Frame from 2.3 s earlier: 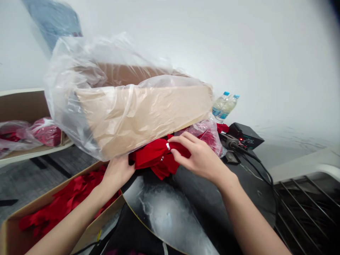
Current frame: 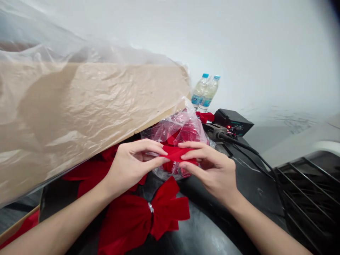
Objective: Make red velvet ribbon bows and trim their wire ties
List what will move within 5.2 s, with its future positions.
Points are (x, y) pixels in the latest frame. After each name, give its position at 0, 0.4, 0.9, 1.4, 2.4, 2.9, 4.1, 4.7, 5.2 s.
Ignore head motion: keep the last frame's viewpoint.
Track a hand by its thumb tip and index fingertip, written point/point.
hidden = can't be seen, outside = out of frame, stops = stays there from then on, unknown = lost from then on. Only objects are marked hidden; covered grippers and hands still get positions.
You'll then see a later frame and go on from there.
red velvet bow: (150, 208) (150, 208) (150, 208) (150, 208) (150, 208) (157, 205) (176, 187) (183, 195) (182, 197)
small red velvet strip: (174, 153) (176, 155) (172, 157) (173, 161) (174, 170) (172, 230) (214, 207) (183, 194) (186, 196)
left hand: (168, 159)/(167, 155) (173, 165)/(174, 158) (170, 162)/(168, 147) (172, 163)/(170, 153) (173, 174)/(174, 162) (167, 217)/(157, 209) (180, 179)/(169, 184) (186, 204)/(180, 196) (184, 193)/(182, 188)
right hand: (181, 163)/(183, 160) (184, 162)/(184, 161) (179, 162)/(177, 147) (175, 164)/(173, 161) (176, 173)/(175, 176) (181, 243)/(177, 246) (219, 213)/(219, 216) (185, 205)/(182, 207) (189, 207)/(188, 212)

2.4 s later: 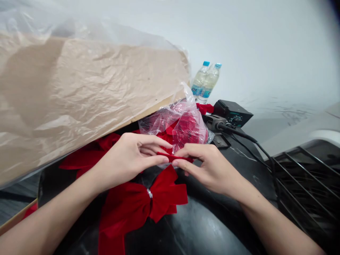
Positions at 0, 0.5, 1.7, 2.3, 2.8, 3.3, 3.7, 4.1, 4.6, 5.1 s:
red velvet bow: (150, 194) (155, 190) (174, 171) (181, 179) (181, 181) (182, 184) (184, 187) (186, 192) stops
small red velvet strip: (172, 157) (170, 212) (212, 189) (181, 179) (184, 180) (185, 183) (186, 185) (188, 191) stops
left hand: (171, 161)/(172, 149) (165, 200)/(156, 194) (179, 164)/(167, 170) (184, 188)/(178, 181) (182, 177)/(181, 173) (185, 181)/(182, 174) (186, 183)/(183, 176) (187, 187)/(183, 183) (186, 190)/(171, 188) (182, 189)/(168, 188)
right hand: (174, 160)/(174, 163) (179, 224)/(175, 226) (217, 194)/(216, 197) (183, 189)/(181, 191) (188, 190)/(186, 195) (190, 193)/(190, 201) (190, 196)/(190, 205) (190, 196)/(191, 204) (189, 199)/(190, 206) (187, 203)/(188, 211)

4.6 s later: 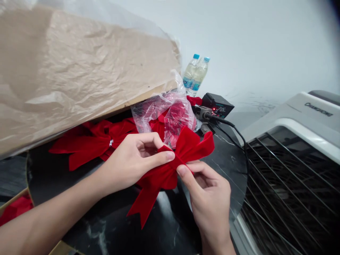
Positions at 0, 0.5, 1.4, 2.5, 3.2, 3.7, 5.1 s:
red velvet bow: (175, 159) (175, 158) (176, 158) (178, 160) (202, 149) (174, 164) (174, 155)
left hand: (176, 158)/(163, 157) (172, 157)/(161, 157) (172, 155)/(172, 153) (177, 170)/(176, 159) (173, 145)/(171, 159) (179, 170)/(177, 164) (181, 160)/(173, 151)
right hand: (178, 165)/(179, 171) (176, 167)/(177, 175) (174, 168)/(176, 175) (182, 166)/(184, 165) (194, 167)/(192, 166) (192, 180)/(188, 168) (181, 159)/(179, 157)

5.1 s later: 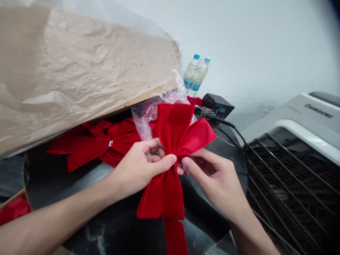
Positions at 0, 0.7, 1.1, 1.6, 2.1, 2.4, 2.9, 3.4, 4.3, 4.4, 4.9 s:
red velvet bow: (175, 157) (174, 156) (169, 150) (170, 154) (173, 158) (169, 157) (171, 162) (172, 168) (163, 175) (165, 177) (167, 172)
small red velvet strip: (177, 160) (176, 160) (177, 163) (178, 166) (179, 169) (180, 171) (175, 170) (174, 172) hidden hidden hidden
left hand: (183, 162)/(174, 152) (178, 157)/(162, 139) (172, 149)/(155, 133) (173, 154)/(154, 140) (177, 163)/(158, 146) (177, 158)/(159, 143) (180, 161)/(163, 148) (178, 172)/(165, 153) (170, 182)/(169, 161) (172, 186)/(170, 161) (171, 174)/(173, 149)
right hand: (183, 161)/(180, 159) (180, 168)/(188, 161) (179, 170)/(182, 171) (184, 161)/(183, 157) (192, 152)/(191, 159) (197, 185)/(193, 172) (196, 186)/(171, 178) (199, 187)/(179, 179) (167, 175)/(169, 170) (166, 176)/(172, 170) (177, 182)/(173, 173)

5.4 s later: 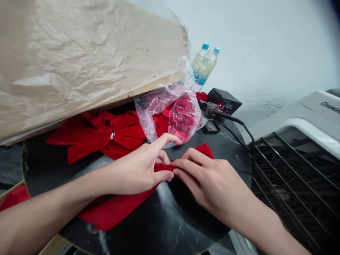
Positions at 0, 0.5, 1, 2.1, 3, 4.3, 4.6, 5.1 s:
red velvet bow: (172, 168) (172, 159) (172, 154) (168, 144) (171, 152) (176, 148) (181, 153) (182, 151)
left hand: (177, 175)/(183, 143) (175, 165)/(173, 153) (177, 163)/(171, 154) (173, 142)/(159, 123) (177, 157)/(165, 134) (179, 151)/(175, 146) (184, 154)/(184, 154) (185, 156)/(183, 151)
right hand: (181, 171)/(175, 171) (185, 173)/(182, 165) (186, 167)/(182, 163) (175, 153)/(170, 158) (195, 164)/(195, 156) (181, 154)/(178, 153) (183, 154)/(183, 155) (185, 152)/(183, 155)

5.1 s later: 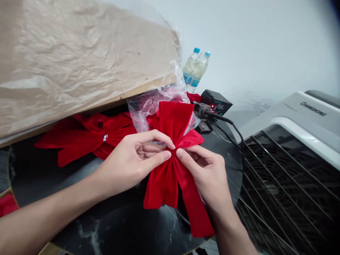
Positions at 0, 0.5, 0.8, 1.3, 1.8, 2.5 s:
red velvet bow: (173, 151) (172, 148) (167, 146) (166, 145) (165, 149) (164, 151)
black soldering iron: (214, 115) (214, 115) (214, 115) (226, 114) (220, 167) (209, 171)
left hand: (176, 155)/(174, 150) (172, 150)/(169, 145) (167, 150)/(166, 145) (164, 148)/(164, 143) (163, 153)/(164, 147) (164, 158)/(167, 150)
right hand: (176, 151)/(175, 155) (184, 143)/(183, 151) (204, 113)/(213, 117) (220, 114)/(223, 113) (220, 162)/(227, 166) (201, 170)/(212, 169)

